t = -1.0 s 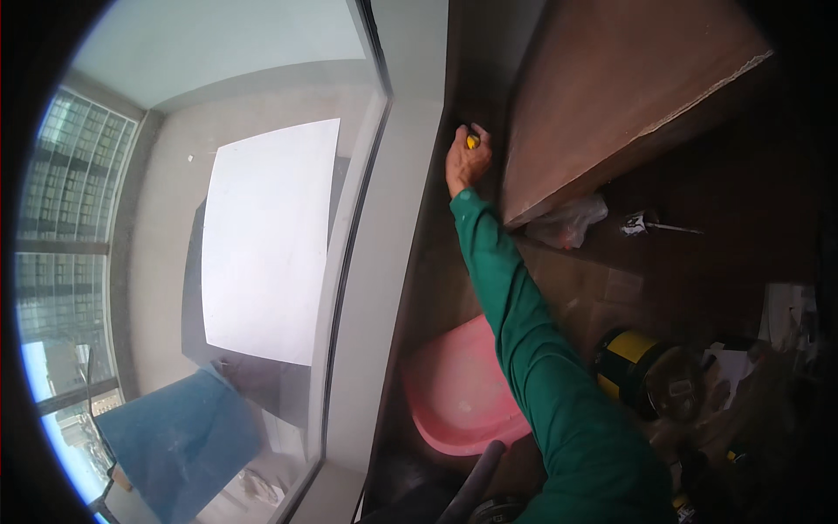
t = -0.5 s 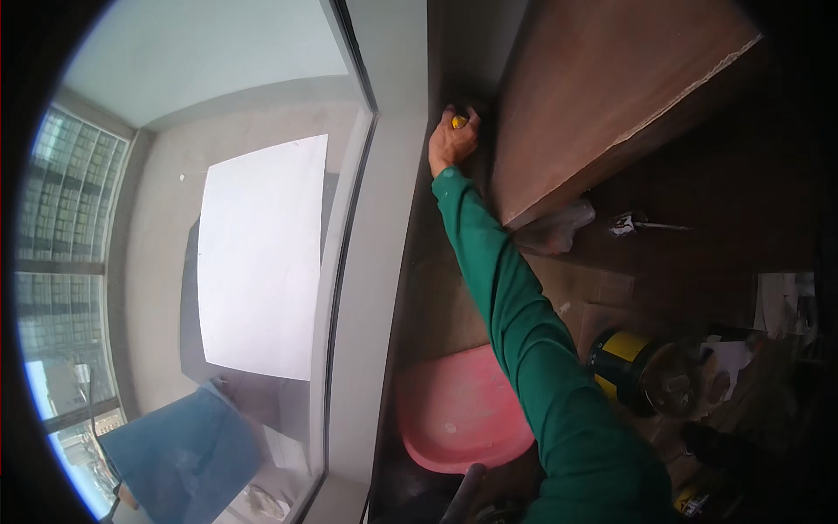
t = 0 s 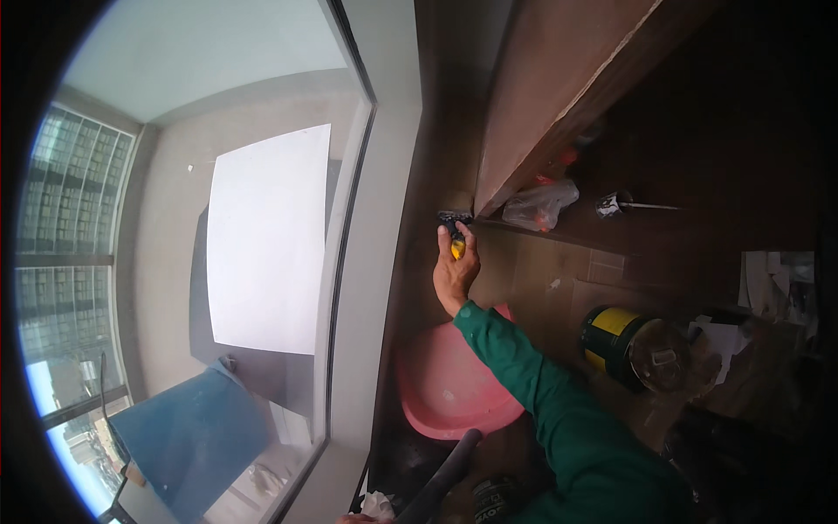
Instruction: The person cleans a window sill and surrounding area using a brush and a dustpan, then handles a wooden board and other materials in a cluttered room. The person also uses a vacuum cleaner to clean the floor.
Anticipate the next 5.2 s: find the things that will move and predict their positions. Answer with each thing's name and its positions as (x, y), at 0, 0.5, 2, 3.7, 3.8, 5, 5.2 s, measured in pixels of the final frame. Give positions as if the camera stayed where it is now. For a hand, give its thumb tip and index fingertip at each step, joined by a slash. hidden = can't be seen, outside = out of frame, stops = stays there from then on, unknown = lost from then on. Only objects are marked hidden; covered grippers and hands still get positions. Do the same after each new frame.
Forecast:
paintbrush with blue and yellow handle: (456, 233) (447, 202) (461, 236) (461, 330) (457, 318) (483, 383) (494, 352)
pink dustpan with long dark handle: (458, 390) (462, 408) (503, 463) (496, 477) (495, 479) (480, 505) outside
crumpled stained white rag: (377, 506) outside outside outside outside outside outside
left hand: (391, 521)/(390, 502) outside/(409, 522) outside/(465, 510) outside outside outside outside
right hand: (445, 223)/(457, 221) (434, 191)/(441, 188) (455, 248)/(462, 237) (458, 334)/(466, 327) (459, 315)/(467, 308) (490, 386)/(491, 376) (511, 354)/(506, 343)

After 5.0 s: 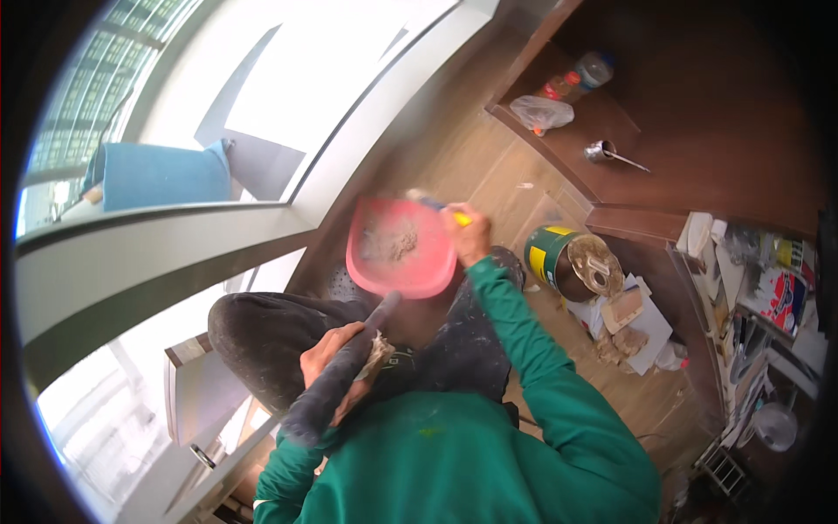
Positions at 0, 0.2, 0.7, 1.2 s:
paintbrush with blue and yellow handle: (440, 208) (462, 180) (333, 256) (333, 265)
pink dustpan with long dark handle: (401, 258) (387, 285) (384, 331) (380, 336)
crumpled stained white rag: (375, 359) (358, 402) (397, 435) (406, 423)
left hand: (383, 355)/(366, 329) (368, 393)/(344, 368) (404, 436)/(375, 413) (408, 432)/(384, 409)
right hand: (445, 211)/(449, 208) (475, 184)/(474, 181) (333, 262)/(328, 252) (337, 271)/(337, 262)

